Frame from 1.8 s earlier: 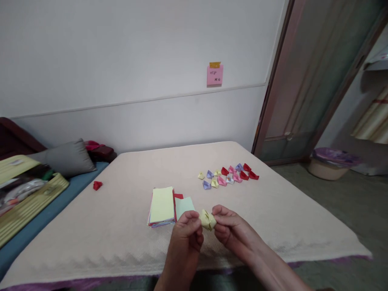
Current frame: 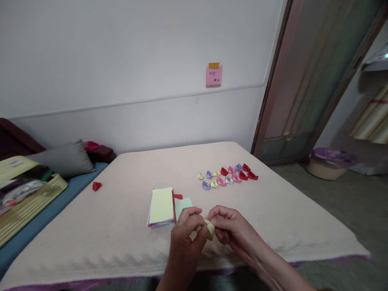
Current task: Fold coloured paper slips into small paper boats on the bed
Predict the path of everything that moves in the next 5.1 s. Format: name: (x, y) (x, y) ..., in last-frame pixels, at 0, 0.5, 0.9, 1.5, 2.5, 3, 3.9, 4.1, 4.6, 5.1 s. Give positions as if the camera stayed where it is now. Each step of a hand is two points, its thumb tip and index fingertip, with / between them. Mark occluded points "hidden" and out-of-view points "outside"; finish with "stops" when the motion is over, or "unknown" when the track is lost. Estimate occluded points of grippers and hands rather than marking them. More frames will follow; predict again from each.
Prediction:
yellow paper boat: (209, 229) (208, 226) (207, 225) (207, 226) (209, 223) (205, 222) (207, 228) (205, 219) stops
left hand: (204, 226)/(209, 232) (202, 225)/(209, 229) (203, 225)/(210, 227) (202, 226)/(209, 232) (201, 222)/(206, 226) (200, 224)/(207, 225) (203, 227)/(210, 233) (204, 227)/(205, 213) (204, 224)/(204, 220) (205, 223)/(206, 217)
right hand: (211, 221)/(211, 220) (213, 230)/(205, 228) (212, 229)/(205, 227) (213, 226)/(210, 233) (220, 218)/(214, 218) (214, 222)/(205, 220) (217, 228)/(216, 235) (216, 223)/(216, 231) (214, 221)/(216, 230) (215, 220)/(212, 227)

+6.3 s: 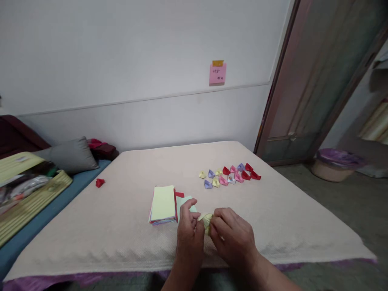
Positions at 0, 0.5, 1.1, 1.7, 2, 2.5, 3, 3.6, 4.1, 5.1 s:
yellow paper boat: (207, 221) (204, 223) (206, 223) (211, 216) (207, 219) (209, 219) (208, 226) (203, 232) (208, 222) (207, 221)
right hand: (214, 222)/(212, 228) (212, 221)/(206, 221) (211, 219)/(208, 226) (218, 209)/(214, 214) (214, 209)/(211, 215) (212, 211)/(211, 203) (209, 211)/(207, 217) (207, 216)/(204, 220) (210, 211)/(209, 213) (211, 220)/(208, 210)

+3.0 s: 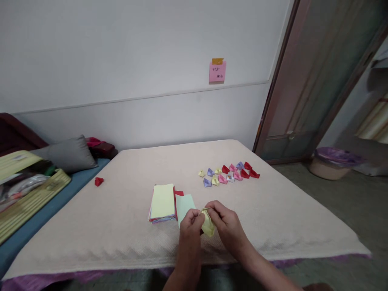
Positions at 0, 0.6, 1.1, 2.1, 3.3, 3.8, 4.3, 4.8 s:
left hand: (205, 213)/(204, 220) (203, 216)/(202, 222) (204, 215)/(205, 222) (204, 215)/(202, 223) (206, 229)/(208, 232) (211, 230)/(211, 233) (207, 223)/(208, 230) (205, 220)/(203, 226)
right hand: (209, 208)/(206, 215) (207, 213)/(203, 217) (210, 209)/(208, 210) (211, 218)/(208, 208) (214, 228)/(207, 215) (214, 226)/(209, 218) (215, 216)/(214, 220) (215, 218)/(215, 220)

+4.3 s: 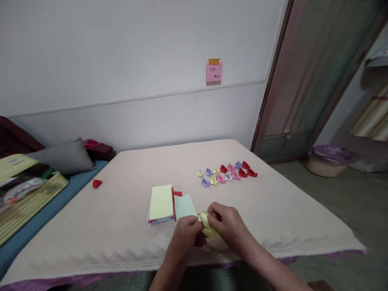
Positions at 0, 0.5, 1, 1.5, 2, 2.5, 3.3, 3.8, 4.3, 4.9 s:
yellow paper boat: (207, 224) (207, 223) (216, 210) (218, 208) (213, 196) (211, 190) stops
light green paper slip: (184, 207) (184, 207) (184, 207) (184, 207) (184, 207) (184, 207) (184, 207) (200, 208) (213, 213) (209, 207)
left hand: (204, 224)/(206, 230) (202, 220)/(201, 226) (195, 215)/(194, 220) (194, 215)/(193, 219) (195, 213)/(193, 217) (161, 197)/(162, 200) (188, 237)/(189, 227) (203, 229)/(201, 214) (186, 206)/(185, 201) (199, 214)/(196, 223)
right hand: (212, 216)/(212, 220) (213, 218)/(212, 220) (219, 203)/(220, 204) (232, 214)/(226, 212) (221, 201)/(218, 203) (225, 204)/(222, 204) (223, 231)/(219, 229) (219, 234)/(207, 207) (219, 201)/(216, 207) (218, 207)/(226, 217)

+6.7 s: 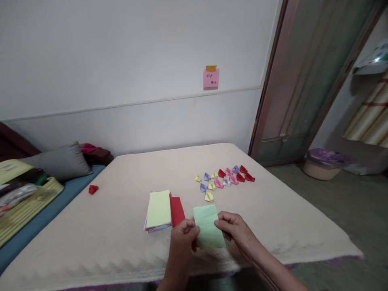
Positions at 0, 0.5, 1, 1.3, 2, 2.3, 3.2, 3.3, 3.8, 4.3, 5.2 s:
light green paper slip: (209, 226) (212, 233) (211, 231) (214, 239) (209, 240) (205, 234) (216, 232) (218, 231) (215, 234) (209, 229) (214, 220)
left hand: (200, 226)/(198, 232) (197, 225)/(199, 227) (204, 226)/(200, 235) (208, 236)/(208, 244) (199, 223)/(196, 236) (195, 220)/(195, 233) (204, 233)/(204, 224) (204, 232)/(203, 223) (203, 225)/(203, 237) (206, 228)/(204, 237) (200, 223)/(197, 224)
right hand: (214, 221)/(219, 228) (219, 223)/(217, 226) (223, 221)/(217, 220) (213, 229)/(212, 234) (216, 225)/(221, 234) (218, 219)/(218, 222) (221, 225)/(218, 215) (221, 224)/(219, 215) (218, 226)/(217, 217) (215, 234)/(213, 219) (220, 221)/(218, 214)

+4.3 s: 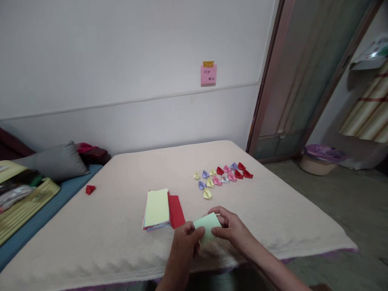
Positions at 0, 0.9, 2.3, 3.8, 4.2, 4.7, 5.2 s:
light green paper slip: (207, 227) (212, 218) (210, 232) (196, 215) (198, 218) (201, 215) (203, 218)
left hand: (204, 226)/(202, 235) (198, 222)/(195, 223) (196, 232)/(200, 225) (191, 221)/(190, 227) (194, 221)/(195, 229) (200, 224)/(205, 234) (205, 228)/(206, 238)
right hand: (212, 232)/(211, 217) (218, 220)/(216, 212) (218, 241)/(211, 228) (211, 234)/(200, 224) (208, 233)/(205, 228) (210, 222)/(216, 226) (211, 223)/(217, 226)

